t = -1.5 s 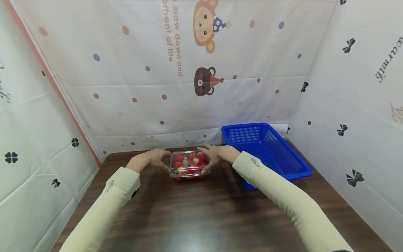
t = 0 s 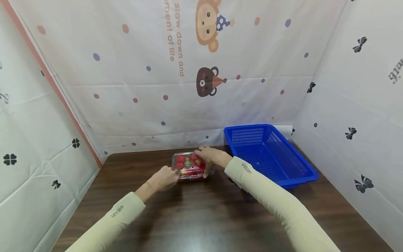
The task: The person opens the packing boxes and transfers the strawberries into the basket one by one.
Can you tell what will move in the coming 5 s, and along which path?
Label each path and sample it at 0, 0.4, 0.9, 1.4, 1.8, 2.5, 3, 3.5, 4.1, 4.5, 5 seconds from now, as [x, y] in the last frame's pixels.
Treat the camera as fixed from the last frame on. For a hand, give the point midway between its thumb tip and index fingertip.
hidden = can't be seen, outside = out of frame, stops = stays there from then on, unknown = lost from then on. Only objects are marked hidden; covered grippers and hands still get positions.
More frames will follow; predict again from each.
left hand: [175, 179] [175, 180] [175, 178] [177, 176] [172, 174] [173, 172] [172, 172] [174, 171] [176, 174] [174, 163] [178, 160]
right hand: [199, 165] [199, 166] [198, 167] [202, 171] [206, 167] [212, 173] [208, 174] [211, 175] [211, 144] [207, 131] [208, 151]

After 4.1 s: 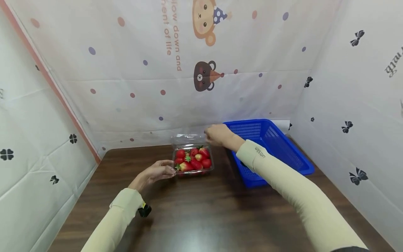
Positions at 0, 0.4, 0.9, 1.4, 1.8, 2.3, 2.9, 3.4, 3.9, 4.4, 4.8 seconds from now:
red strawberry: [204, 152] [204, 152] [204, 152] [204, 152] [204, 143] [235, 121] [254, 149] [251, 151] stops
left hand: [174, 169] [172, 159] [176, 155] stops
right hand: [209, 139] [205, 127] [206, 146] [204, 155] [203, 145] [234, 124] [256, 153] [246, 136] [199, 155] [198, 162] [197, 153]

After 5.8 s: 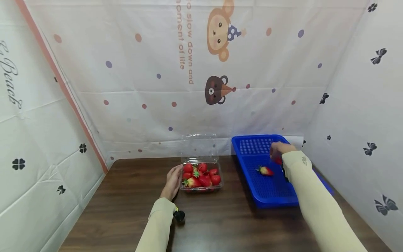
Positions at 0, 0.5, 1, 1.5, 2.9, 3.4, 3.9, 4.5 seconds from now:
red strawberry: [257, 151] [272, 172] [271, 183] stops
red strawberry: [215, 179] [215, 179] [215, 179] [215, 179] [270, 144] [271, 170] [271, 173] [271, 173]

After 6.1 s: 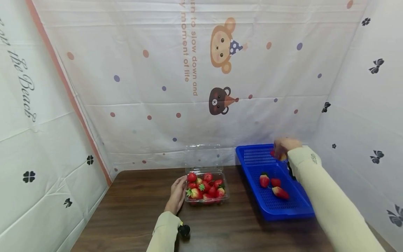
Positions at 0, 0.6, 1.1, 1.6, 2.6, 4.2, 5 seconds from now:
red strawberry: [278, 154] [274, 186] [268, 185] stops
red strawberry: [208, 178] [208, 178] [208, 178] [207, 179] [270, 144] hidden [277, 188]
right hand: [280, 160] [276, 183] unknown

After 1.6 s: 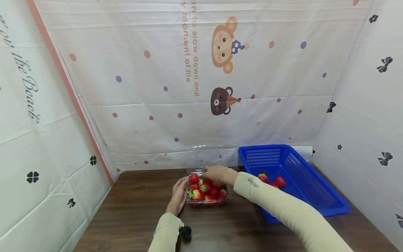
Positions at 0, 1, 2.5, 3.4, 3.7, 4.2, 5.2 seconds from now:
red strawberry: [208, 180] [273, 145] hidden [280, 190] stops
red strawberry: [194, 178] [194, 178] [194, 178] [192, 178] [201, 164] hidden hidden
right hand: [209, 184] [269, 150] [243, 152] [193, 181] [203, 170] unknown

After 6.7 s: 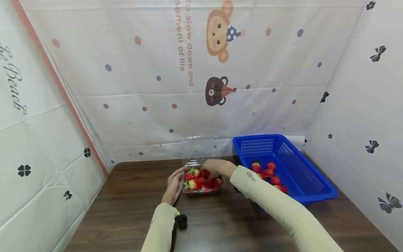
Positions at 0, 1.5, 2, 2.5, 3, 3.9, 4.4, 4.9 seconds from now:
red strawberry: [206, 173] hidden [273, 175] stops
red strawberry with pale top: [193, 185] [193, 185] [193, 185] [195, 184] [225, 142] [272, 174] [270, 183] [270, 183]

